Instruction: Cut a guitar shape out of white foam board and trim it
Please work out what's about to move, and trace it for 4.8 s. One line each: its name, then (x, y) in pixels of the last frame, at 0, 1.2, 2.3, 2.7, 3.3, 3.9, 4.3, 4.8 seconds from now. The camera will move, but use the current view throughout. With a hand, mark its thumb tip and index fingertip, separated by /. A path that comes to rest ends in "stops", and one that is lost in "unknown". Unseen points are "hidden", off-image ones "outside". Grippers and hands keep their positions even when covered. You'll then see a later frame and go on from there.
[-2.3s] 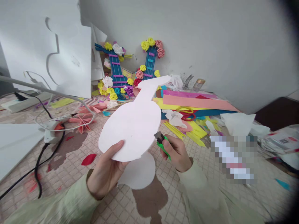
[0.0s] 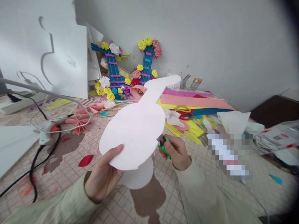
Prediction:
white foam board guitar cutout: (138, 128) (135, 126) (140, 114) (136, 116) stops
green utility knife: (163, 145) (159, 144) (162, 141) (158, 144) (159, 143) (159, 144) (159, 145) (157, 149)
left hand: (122, 147)/(121, 133) (122, 146)/(121, 133) (132, 133)/(129, 121) (127, 134)/(128, 124) (127, 137)/(126, 124) (125, 137)/(125, 125) (128, 138)/(126, 124) (127, 138)/(127, 126)
right hand: (164, 143)/(165, 154) (160, 146)/(161, 155) (162, 143)/(162, 151) (157, 146)/(159, 153) (159, 146)/(160, 153) (158, 146)/(159, 152) (157, 148)/(159, 155) (156, 151)/(156, 154)

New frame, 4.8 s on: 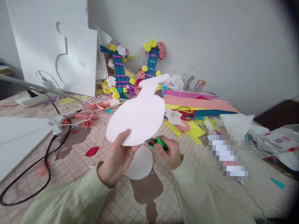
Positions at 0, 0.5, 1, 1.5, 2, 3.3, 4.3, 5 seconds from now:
white foam board guitar cutout: (139, 114) (141, 116) (137, 113) (135, 112) (135, 111) (136, 112) (134, 111) (132, 111)
green utility knife: (157, 143) (159, 141) (159, 139) (153, 141) (160, 137) (163, 138) (183, 141) (175, 141)
left hand: (130, 131)/(130, 121) (131, 133)/(132, 122) (127, 131)/(128, 121) (125, 130)/(127, 120) (123, 130)/(124, 118) (122, 131)/(120, 116) (127, 132)/(115, 116) (123, 130)/(111, 118)
right hand: (155, 145)/(155, 148) (157, 143)/(158, 148) (164, 147)/(154, 131) (151, 149)/(152, 133) (157, 143)/(159, 130) (161, 145)/(163, 131) (166, 138)/(165, 134) (162, 138)/(161, 137)

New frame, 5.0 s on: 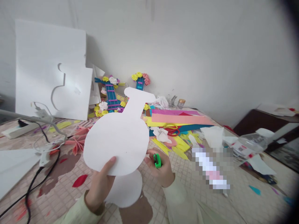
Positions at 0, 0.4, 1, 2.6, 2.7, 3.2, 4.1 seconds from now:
white foam board guitar cutout: (121, 136) (122, 137) (131, 137) (133, 140) (134, 140) (133, 137) (142, 137)
green utility knife: (157, 161) (162, 156) (162, 152) (152, 156) (152, 157) (154, 158) (155, 156)
left hand: (112, 154)/(102, 143) (113, 156)/(103, 143) (118, 157)/(112, 144) (112, 160)/(113, 153) (112, 160)/(113, 153) (110, 160)/(110, 151) (113, 162)/(115, 154)
right hand: (146, 159)/(146, 158) (152, 153)/(154, 159) (158, 149)/(156, 145) (149, 164)/(149, 153) (149, 164)/(149, 153) (150, 166)/(149, 154) (152, 165)/(152, 154)

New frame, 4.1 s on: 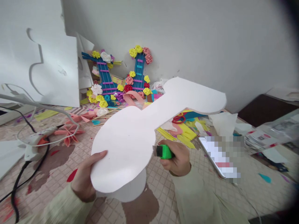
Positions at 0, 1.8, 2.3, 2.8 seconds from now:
white foam board guitar cutout: (145, 126) hidden (157, 125) (158, 125)
green utility knife: (164, 151) (166, 156) (167, 156) (168, 160)
right hand: (162, 164)/(160, 148) (165, 169)/(162, 152) (165, 168)/(162, 152) (169, 172)/(162, 152)

